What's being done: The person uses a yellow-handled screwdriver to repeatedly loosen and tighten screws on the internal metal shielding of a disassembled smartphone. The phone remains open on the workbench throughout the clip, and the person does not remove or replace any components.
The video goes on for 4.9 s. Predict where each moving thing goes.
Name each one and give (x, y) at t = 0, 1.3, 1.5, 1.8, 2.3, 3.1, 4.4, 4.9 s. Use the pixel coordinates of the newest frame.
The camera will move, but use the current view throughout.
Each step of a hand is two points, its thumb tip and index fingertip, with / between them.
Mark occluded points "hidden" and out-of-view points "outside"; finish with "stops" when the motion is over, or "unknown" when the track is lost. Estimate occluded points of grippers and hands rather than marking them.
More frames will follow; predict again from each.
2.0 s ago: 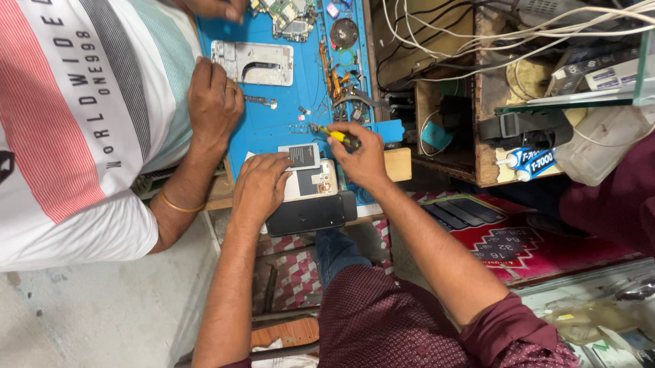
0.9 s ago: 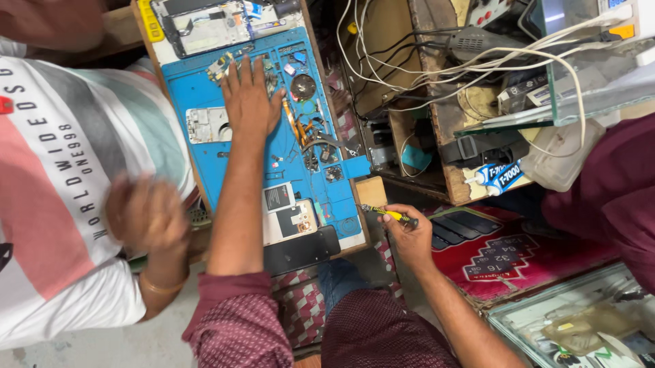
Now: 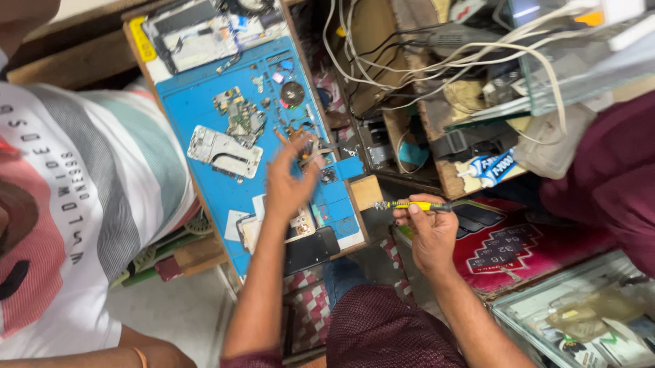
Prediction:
yellow and black screwdriver: (417, 205) outside outside outside outside outside outside outside
left hand: (319, 161)/(307, 137) outside outside outside outside outside outside outside
right hand: (413, 206)/(413, 198) outside outside outside outside outside outside outside

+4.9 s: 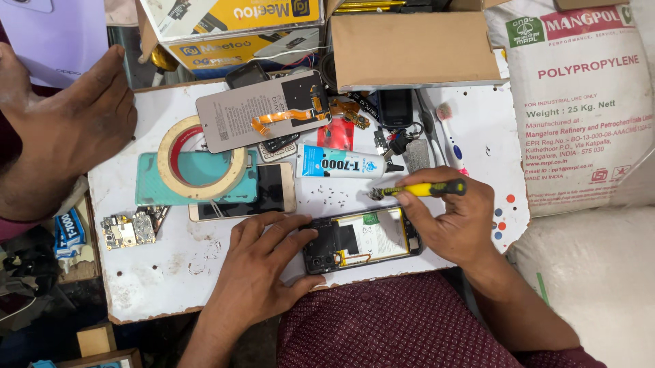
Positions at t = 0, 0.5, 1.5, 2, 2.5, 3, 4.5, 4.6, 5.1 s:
yellow and black screwdriver: (414, 190) (403, 194) (406, 245) (404, 243) (401, 254) (399, 254) (328, 257) (327, 257) (302, 275)
left hand: (318, 285)/(309, 232) (326, 269)/(303, 225) (343, 246)/(331, 235) (337, 242)/(330, 238) (339, 250)/(333, 244) (343, 252)/(339, 245) (313, 273)/(295, 210) (313, 274)/(295, 210) (320, 275)/(294, 210)
right hand: (401, 193)/(407, 181) (391, 195)/(395, 185) (396, 250)/(396, 240) (394, 247)/(393, 236) (385, 256)/(394, 240) (375, 261)/(392, 238) (323, 268)/(339, 243) (321, 268)/(337, 243) (297, 289)/(288, 274)

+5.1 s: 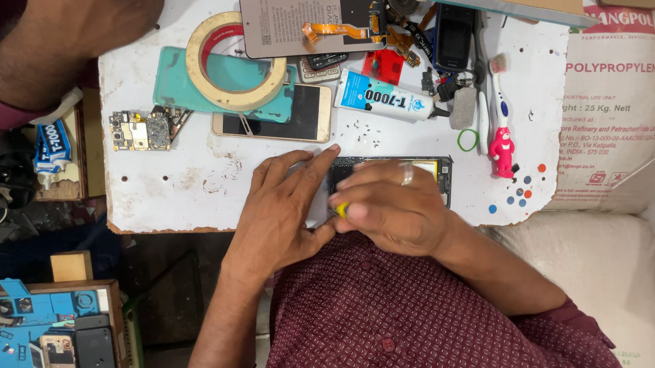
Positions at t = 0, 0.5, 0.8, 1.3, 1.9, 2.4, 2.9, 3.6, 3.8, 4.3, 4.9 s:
yellow and black screwdriver: (345, 210) (348, 204) (346, 200) (344, 201) (448, 143) (429, 148) (427, 150) (437, 161) (466, 146) (516, 138) (480, 127)
left hand: (343, 223)/(331, 148) (333, 225)/(326, 147) (336, 223)/(322, 147) (337, 223)/(326, 141) (345, 224)/(329, 156) (384, 198)/(376, 184) (384, 192)/(378, 178) (382, 188)/(384, 179) (379, 157)/(384, 149) (367, 138)/(389, 130) (306, 154)/(314, 139)
right hand: (330, 229)/(341, 201) (324, 230)/(344, 186) (333, 240)/(350, 190) (342, 245)/(347, 190) (456, 144)/(512, 110) (443, 149)/(477, 113) (440, 156)/(479, 120) (446, 167)/(491, 133) (473, 150)/(527, 124) (520, 139)/(579, 131) (470, 138)/(531, 124)

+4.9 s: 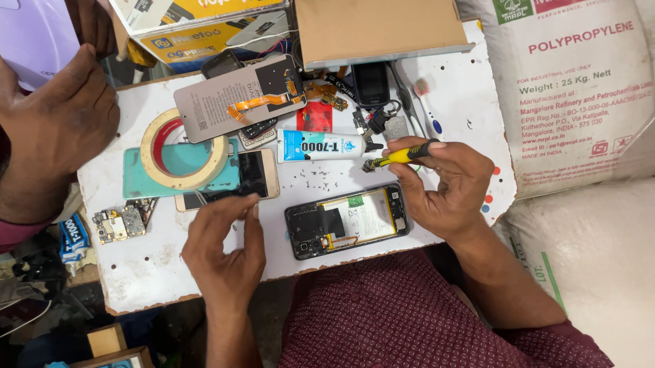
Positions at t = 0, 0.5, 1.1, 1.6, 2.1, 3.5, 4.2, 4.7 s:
yellow and black screwdriver: (397, 156) (375, 156) (363, 154) (293, 141) (328, 173) (322, 203) (340, 186) (347, 200)
left hand: (253, 210)/(253, 197) (262, 217)/(257, 213) (229, 227)/(220, 213) (245, 232)/(221, 210) (297, 237)/(279, 204) (270, 233)/(267, 220) (304, 240)/(288, 221) (302, 230)/(291, 221)
right hand: (396, 166)/(435, 147) (373, 167)/(400, 143) (365, 161)/(395, 143) (297, 148)/(303, 120) (332, 183)/(352, 159) (323, 211)/(345, 184) (345, 189)/(373, 159) (353, 202)/(388, 176)

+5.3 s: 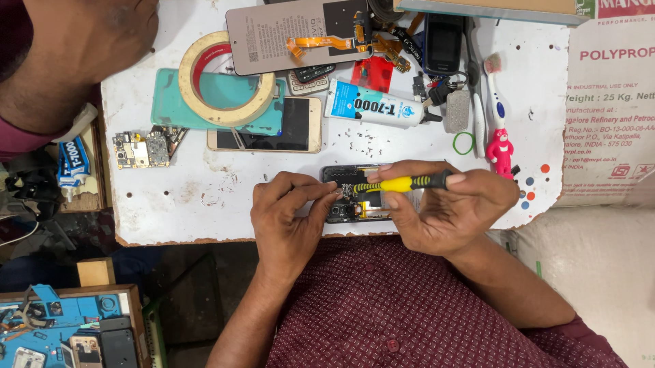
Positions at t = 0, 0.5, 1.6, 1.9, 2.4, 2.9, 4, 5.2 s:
yellow and black screwdriver: (393, 185) (390, 183) (368, 182) (354, 190) (362, 201) (369, 239) (364, 182) (439, 140)
left hand: (337, 195)/(332, 185) (340, 195)/(338, 184) (339, 227)/(333, 176) (342, 223)/(335, 178) (346, 232)/(344, 188) (347, 239)/(342, 198) (337, 224)/(336, 174) (376, 188)/(369, 177)
right hand: (389, 193)/(450, 172) (378, 196)/(439, 170) (358, 209)/(381, 184) (352, 215)/(362, 183) (360, 211)/(381, 182) (358, 239)/(378, 229) (351, 198)/(374, 164) (440, 148)/(498, 104)

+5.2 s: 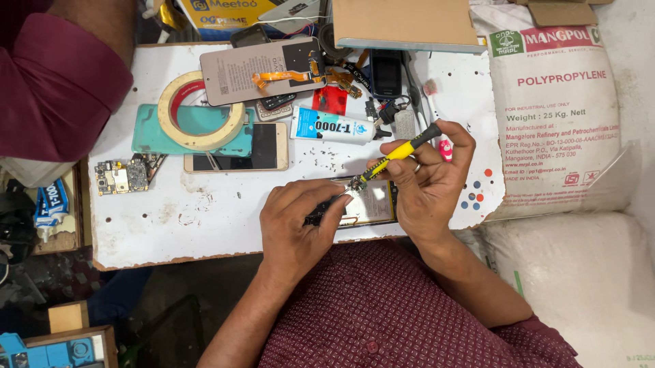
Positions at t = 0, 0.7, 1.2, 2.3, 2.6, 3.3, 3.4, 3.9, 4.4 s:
yellow and black screwdriver: (394, 155) (394, 171) (396, 163) (376, 186) (357, 185) (357, 216) (353, 218) (345, 223) (331, 216)
left hand: (347, 199)/(339, 189) (337, 198)/(323, 194) (335, 199)/(327, 191) (328, 197)/(323, 190) (318, 199)/(314, 192) (310, 241)/(295, 184) (310, 238)/(295, 181) (313, 237)/(298, 180) (308, 238)/(298, 178)
right hand: (395, 162)/(436, 124) (393, 179)/(447, 152) (396, 166)/(446, 138) (375, 196)/(426, 182) (356, 195)/(399, 175) (348, 225)/(378, 201) (344, 224)/(371, 198) (338, 233)/(358, 210) (329, 253)/(341, 205)

